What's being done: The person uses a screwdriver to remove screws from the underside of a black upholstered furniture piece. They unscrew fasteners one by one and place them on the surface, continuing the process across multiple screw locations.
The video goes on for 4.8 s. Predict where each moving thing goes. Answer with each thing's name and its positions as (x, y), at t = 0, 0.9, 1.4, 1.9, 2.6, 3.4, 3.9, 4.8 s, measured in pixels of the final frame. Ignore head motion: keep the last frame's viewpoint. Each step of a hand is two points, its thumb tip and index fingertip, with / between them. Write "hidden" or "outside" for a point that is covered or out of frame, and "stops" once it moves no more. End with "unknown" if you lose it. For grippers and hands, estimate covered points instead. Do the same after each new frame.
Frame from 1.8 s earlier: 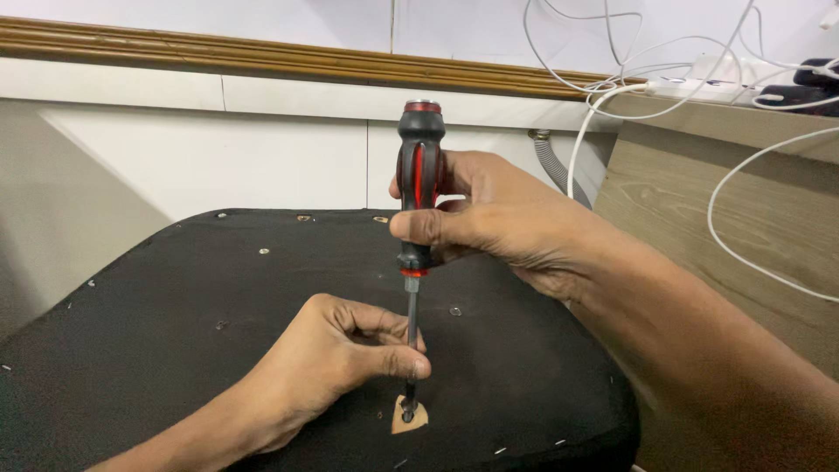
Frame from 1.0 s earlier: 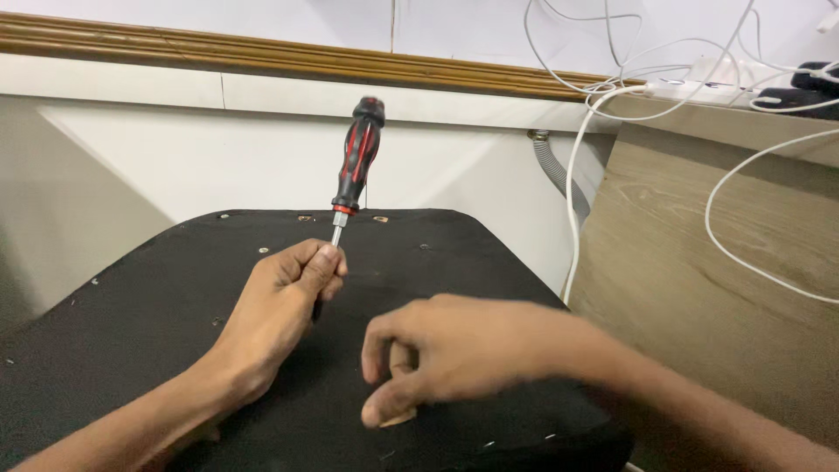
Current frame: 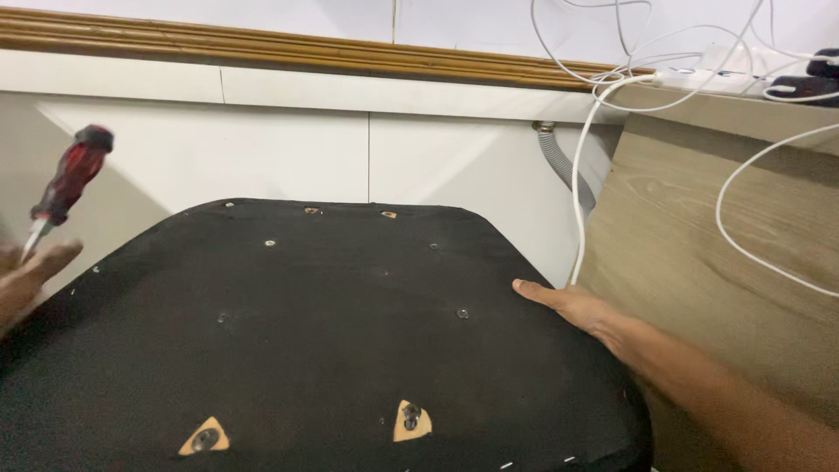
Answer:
red and black screwdriver: (54, 205) (46, 234) (225, 145) (344, 167) (322, 161) (306, 166) (299, 163) (298, 162)
black upholstered chair seat: (341, 319) (352, 334) (343, 311) stops
silver metal screw: (270, 243) (270, 243) (270, 243) (270, 243) (270, 243) (270, 243) (270, 243) (290, 239)
left hand: (80, 242)/(63, 277) (107, 297)/(72, 320) (223, 180)/(244, 212) (334, 206)/(348, 236) (290, 225)/(300, 225) (299, 226)/(309, 221) (295, 225)/(307, 223) (299, 227)/(303, 228)
right hand: (518, 283)/(528, 301) (549, 293)/(567, 316) (445, 234)/(446, 231) (328, 184)/(325, 191) (303, 171)/(302, 173) (289, 177)/(290, 180) (284, 171)/(284, 181) (278, 156)/(288, 156)

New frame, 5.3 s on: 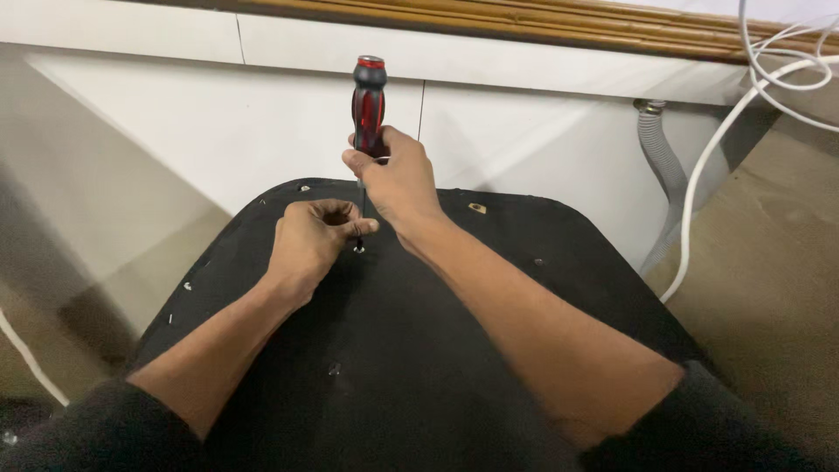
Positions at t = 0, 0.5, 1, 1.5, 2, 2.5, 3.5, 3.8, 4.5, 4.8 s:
red and black screwdriver: (366, 144) (367, 152) (371, 148) (362, 150) (367, 148) (373, 144) (379, 145) (389, 146) (389, 148) (396, 150)
left hand: (370, 228)/(359, 237) (363, 228)/(363, 235) (363, 230)/(356, 230) (367, 229)/(365, 231) (368, 230)/(359, 238) (368, 228)/(356, 226) (366, 209)/(367, 205) (368, 213)/(364, 214) (367, 216)/(373, 215) (368, 220)/(364, 215)
right hand: (348, 157)/(354, 151) (360, 157)/(358, 145) (351, 160)/(358, 153) (344, 167)/(348, 166) (357, 154)/(358, 144) (351, 152)/(362, 157) (372, 147)/(388, 130) (363, 140)/(381, 140) (377, 139)/(385, 132) (382, 140)/(395, 136)

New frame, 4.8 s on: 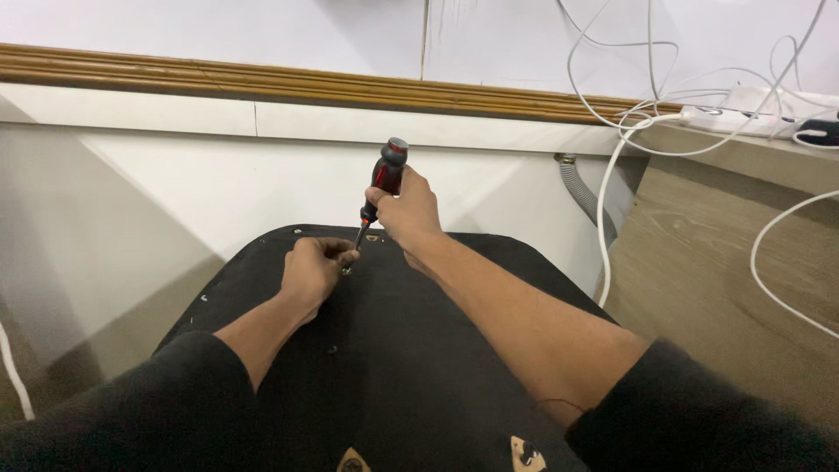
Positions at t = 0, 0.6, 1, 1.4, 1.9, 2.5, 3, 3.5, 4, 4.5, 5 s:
red and black screwdriver: (378, 197) (371, 196) (357, 195) (361, 195) (345, 194) (347, 191) stops
left hand: (355, 254)/(350, 251) (355, 253)/(358, 252) (354, 254)/(347, 253) (349, 262)/(348, 257) (354, 259)/(355, 261) (352, 263)/(341, 270) (350, 263)/(340, 265) (350, 267)/(334, 263) (350, 274)/(340, 263) (350, 269)/(335, 266) (352, 271)/(335, 269)
right hand: (367, 189)/(377, 186) (365, 190)/(368, 176) (342, 187)/(359, 178) (345, 192)/(354, 186) (339, 195)/(339, 188) (343, 204)/(348, 192) (342, 202)/(344, 199) (346, 202)/(348, 194) (340, 205)/(343, 204) (346, 201)/(345, 194) (336, 205)/(343, 199)

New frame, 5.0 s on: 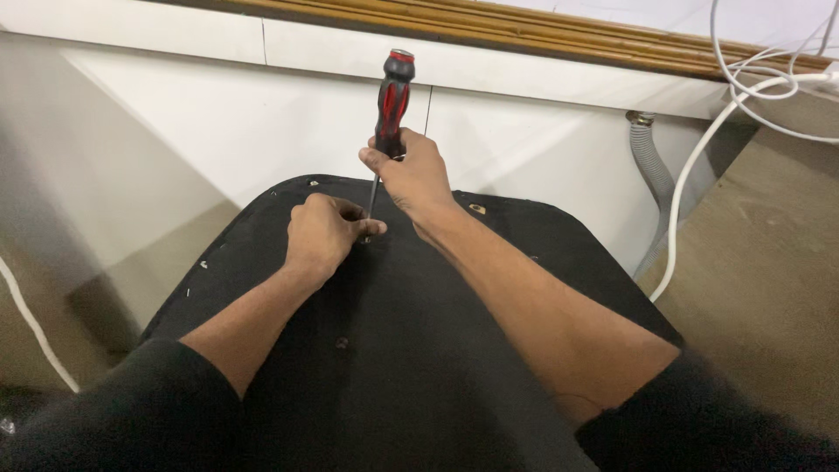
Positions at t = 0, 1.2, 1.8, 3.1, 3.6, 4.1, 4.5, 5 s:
red and black screwdriver: (387, 138) (372, 134) (385, 131) (378, 131) (380, 132) (381, 131) (371, 127) (372, 129)
left hand: (379, 232)/(360, 227) (371, 222)/(362, 219) (377, 221)/(372, 218) (372, 227)/(361, 223) (376, 233)/(355, 221) (377, 223)/(360, 218) (374, 214)/(365, 212) (376, 216)/(371, 213)
right hand: (366, 154)/(374, 147) (365, 151)/(366, 145) (376, 142)/(375, 146) (364, 149)/(366, 146) (367, 148)/(365, 140) stops

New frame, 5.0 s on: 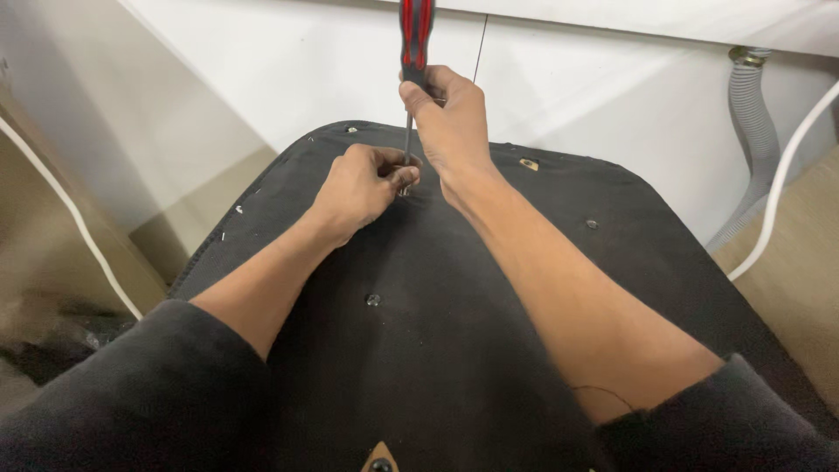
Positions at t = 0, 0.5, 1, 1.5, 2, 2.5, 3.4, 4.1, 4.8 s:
red and black screwdriver: (414, 71) (423, 72) (422, 70) (419, 75) (420, 72) (422, 71) (438, 78) (451, 83) (432, 71)
right hand: (404, 87)/(404, 77) (420, 82)/(410, 79) (410, 83)/(410, 74) (398, 118)/(407, 104) (400, 125)/(409, 119) (398, 124)/(403, 122) (410, 128)/(403, 138) (414, 127)/(405, 135) (408, 115)/(405, 125)

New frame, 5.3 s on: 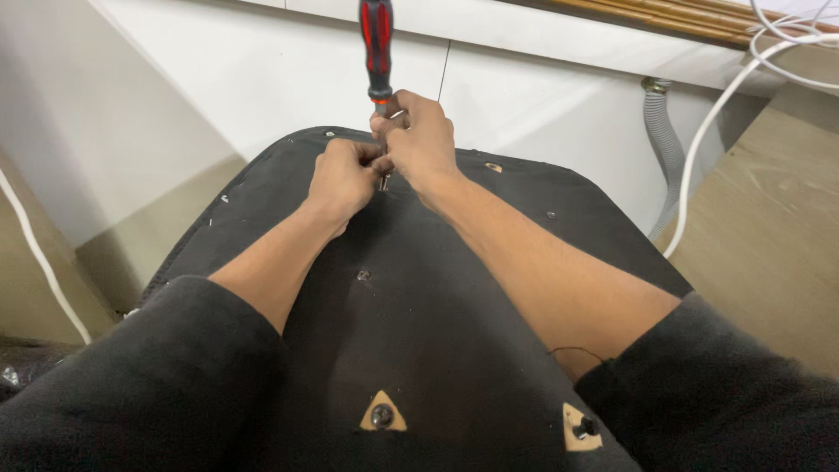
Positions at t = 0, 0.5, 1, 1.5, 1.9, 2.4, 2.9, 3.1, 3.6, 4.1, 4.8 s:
red and black screwdriver: (379, 79) (403, 77) (401, 73) (410, 79) (394, 76) (395, 79) (398, 79) (393, 74) stops
left hand: (391, 158)/(389, 173) (386, 167)/(384, 167) (391, 162)/(390, 163) (392, 160)/(391, 156) (390, 166)/(386, 165) (390, 169)/(384, 168) (388, 161)/(393, 161) (388, 159)/(386, 160) (383, 155)/(382, 155) (387, 156)/(390, 160) (386, 152)/(388, 152)
right hand: (379, 122)/(380, 122) (386, 121)/(381, 127) (386, 117)/(384, 121) (397, 118)/(391, 121) (385, 118)/(391, 116) (383, 119)/(384, 121) (381, 123)/(390, 121) (379, 117)/(382, 120) stops

